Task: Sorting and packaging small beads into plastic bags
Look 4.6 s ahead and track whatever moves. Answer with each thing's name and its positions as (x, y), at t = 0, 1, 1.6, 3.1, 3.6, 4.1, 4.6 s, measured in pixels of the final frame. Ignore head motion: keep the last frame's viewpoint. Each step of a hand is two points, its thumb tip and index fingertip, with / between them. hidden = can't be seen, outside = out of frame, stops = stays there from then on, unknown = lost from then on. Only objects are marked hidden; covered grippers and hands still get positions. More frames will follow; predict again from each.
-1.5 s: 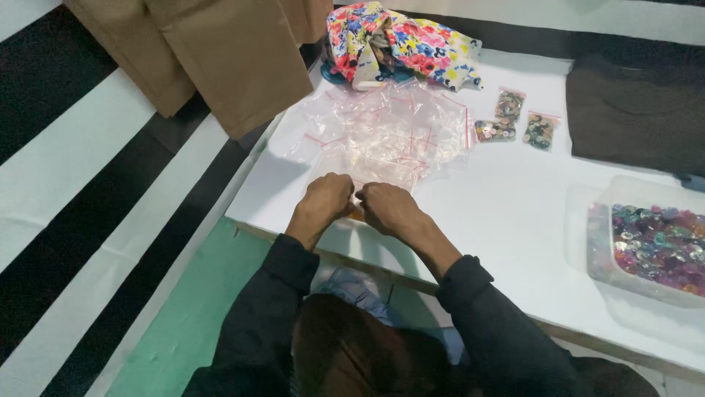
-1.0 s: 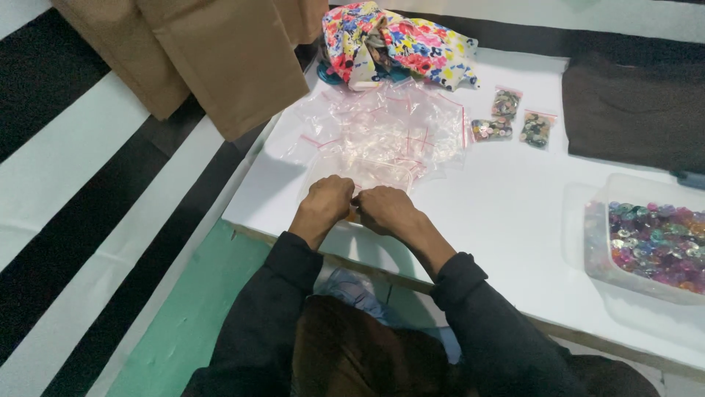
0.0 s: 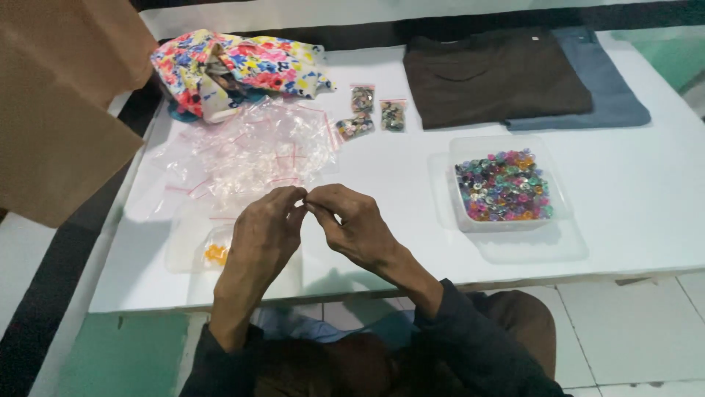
left hand: (301, 207)/(304, 196) (485, 175)/(495, 170) (493, 177)/(499, 170) (489, 174)/(502, 156) (498, 165)/(501, 157) (475, 170)/(478, 164) (478, 180)/(480, 178)
right hand: (313, 204)/(303, 203) (526, 177)/(526, 167) (541, 174)/(532, 171) (506, 167)/(502, 170) (506, 170)/(503, 164) (503, 174)/(499, 167) (532, 176)/(530, 171)

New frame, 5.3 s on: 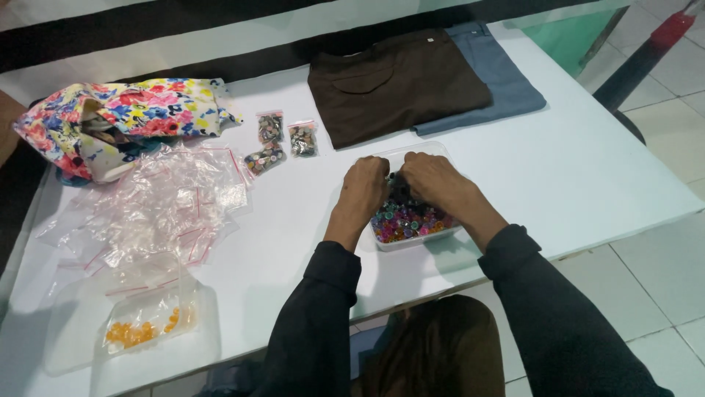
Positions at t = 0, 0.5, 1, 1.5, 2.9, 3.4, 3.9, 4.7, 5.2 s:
small bunch of orange beads: hidden hidden hidden hidden (425, 173) (425, 168) (361, 182) (283, 250) (284, 249)
left hand: (378, 181)/(385, 177) (390, 186)/(394, 182) (396, 184)/(402, 182) (399, 184)/(406, 185) (426, 180)/(425, 172) (428, 178)/(424, 167) (364, 186)/(358, 175) (274, 257)/(271, 253) (278, 256)/(276, 249)
right hand: (416, 180)/(412, 170) (436, 185)/(433, 179) (425, 180)/(420, 176) (436, 173)/(425, 167) (429, 176)/(423, 163) (424, 177)/(417, 153) (359, 190)/(349, 174) (282, 256)/(278, 238) (284, 257)/(280, 238)

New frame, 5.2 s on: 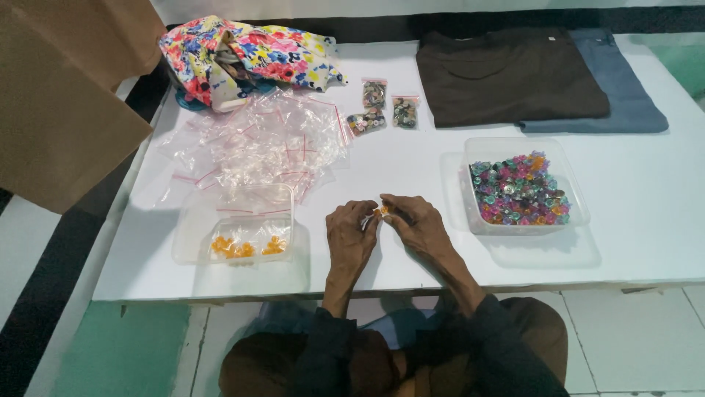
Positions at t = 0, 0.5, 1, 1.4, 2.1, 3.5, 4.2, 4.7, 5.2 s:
left hand: (379, 214)/(378, 208) (381, 218)/(375, 199) (499, 193)/(508, 182) (489, 197)/(500, 185) (492, 196)/(503, 192) (510, 184)/(518, 176) (516, 181)/(517, 163) (514, 177)/(517, 168) (516, 172)/(522, 165)
right hand: (383, 217)/(382, 199) (394, 219)/(402, 187) (544, 173)/(541, 165) (524, 183)/(523, 176) (535, 172)/(529, 171) (554, 169)/(534, 172) (530, 164)/(522, 166) (528, 168)/(510, 174) (536, 181)/(513, 168)

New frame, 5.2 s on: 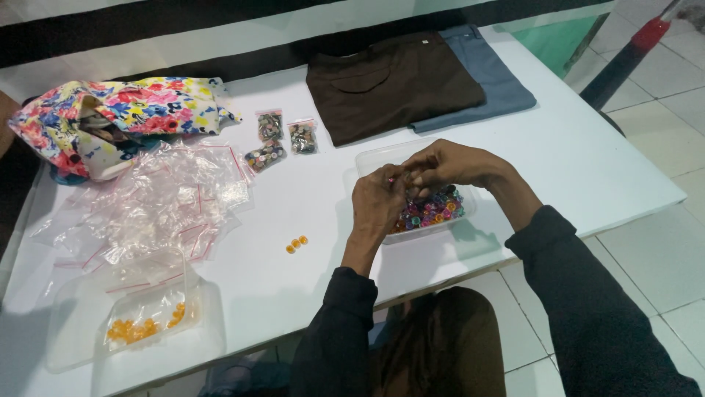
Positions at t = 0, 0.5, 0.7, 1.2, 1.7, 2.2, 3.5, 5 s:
small bunch of orange beads: (405, 176) (409, 175) (410, 173) (365, 190) (301, 258) (296, 256) (303, 250) (303, 250)
left hand: (400, 180)/(404, 171) (404, 185)/(406, 176) (406, 185)/(407, 175) (367, 198)/(362, 196) (292, 265)/(288, 260) (289, 264)/(283, 257) (293, 258)/(286, 239) (404, 188)/(402, 178)
right hand: (415, 185)/(395, 177) (412, 178)/(398, 163) (413, 178)/(401, 163) (366, 193)/(357, 182) (307, 257)/(300, 251) (297, 256)/(295, 245) (302, 253)/(301, 232) (408, 179)/(398, 181)

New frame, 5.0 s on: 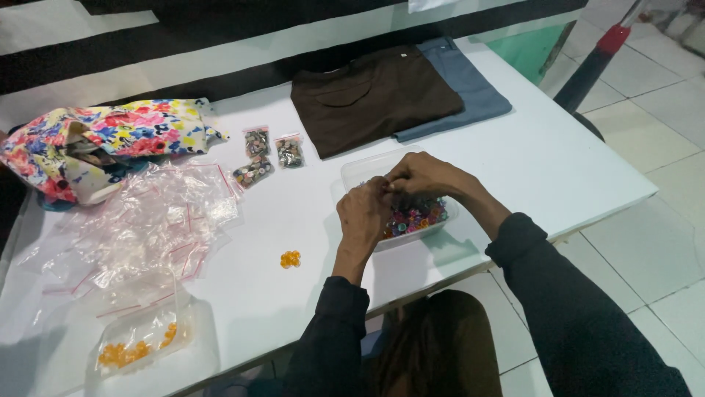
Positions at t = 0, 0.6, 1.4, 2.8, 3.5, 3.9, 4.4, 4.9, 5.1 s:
right hand: (390, 187)/(380, 189) (411, 177)/(412, 177) (406, 171)/(409, 167) (406, 181)/(409, 179) (392, 187)/(385, 189) (390, 187)/(389, 187) (387, 189)/(381, 186) (391, 187)/(385, 178) (390, 185)/(381, 176)

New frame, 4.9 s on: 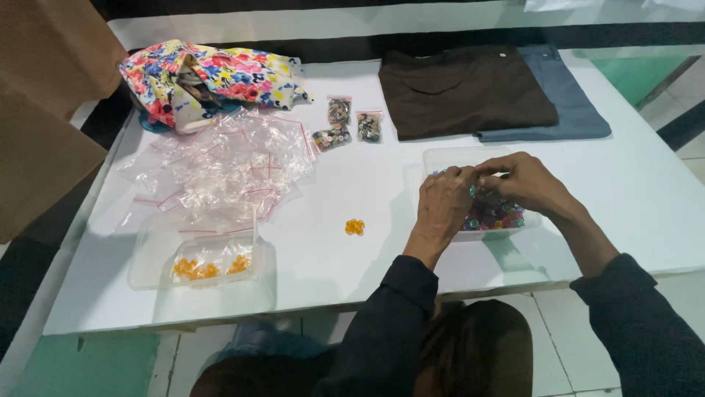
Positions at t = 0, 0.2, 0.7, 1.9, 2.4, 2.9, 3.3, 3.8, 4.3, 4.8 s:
small bunch of orange beads: hidden hidden hidden (459, 172) (364, 246) (353, 236) (355, 237) (356, 237) (355, 236) (350, 235)
left hand: (468, 178)/(471, 181) (465, 177)/(471, 178) (462, 180)/(469, 177) (452, 181)/(455, 177) (349, 246)/(346, 240) (356, 242)/(346, 229) (352, 244)/(343, 221) (353, 246)/(348, 223) (351, 247)/(346, 221) (343, 245)/(340, 219)
right hand: (479, 182)/(472, 172) (479, 179)/(470, 169) (479, 175)/(467, 169) (462, 176)/(459, 164) (367, 249)/(366, 239) (358, 246)/(360, 230) (357, 244)/(361, 217) (357, 244)/(358, 216) (355, 244)/(358, 215) (352, 245)/(353, 218)

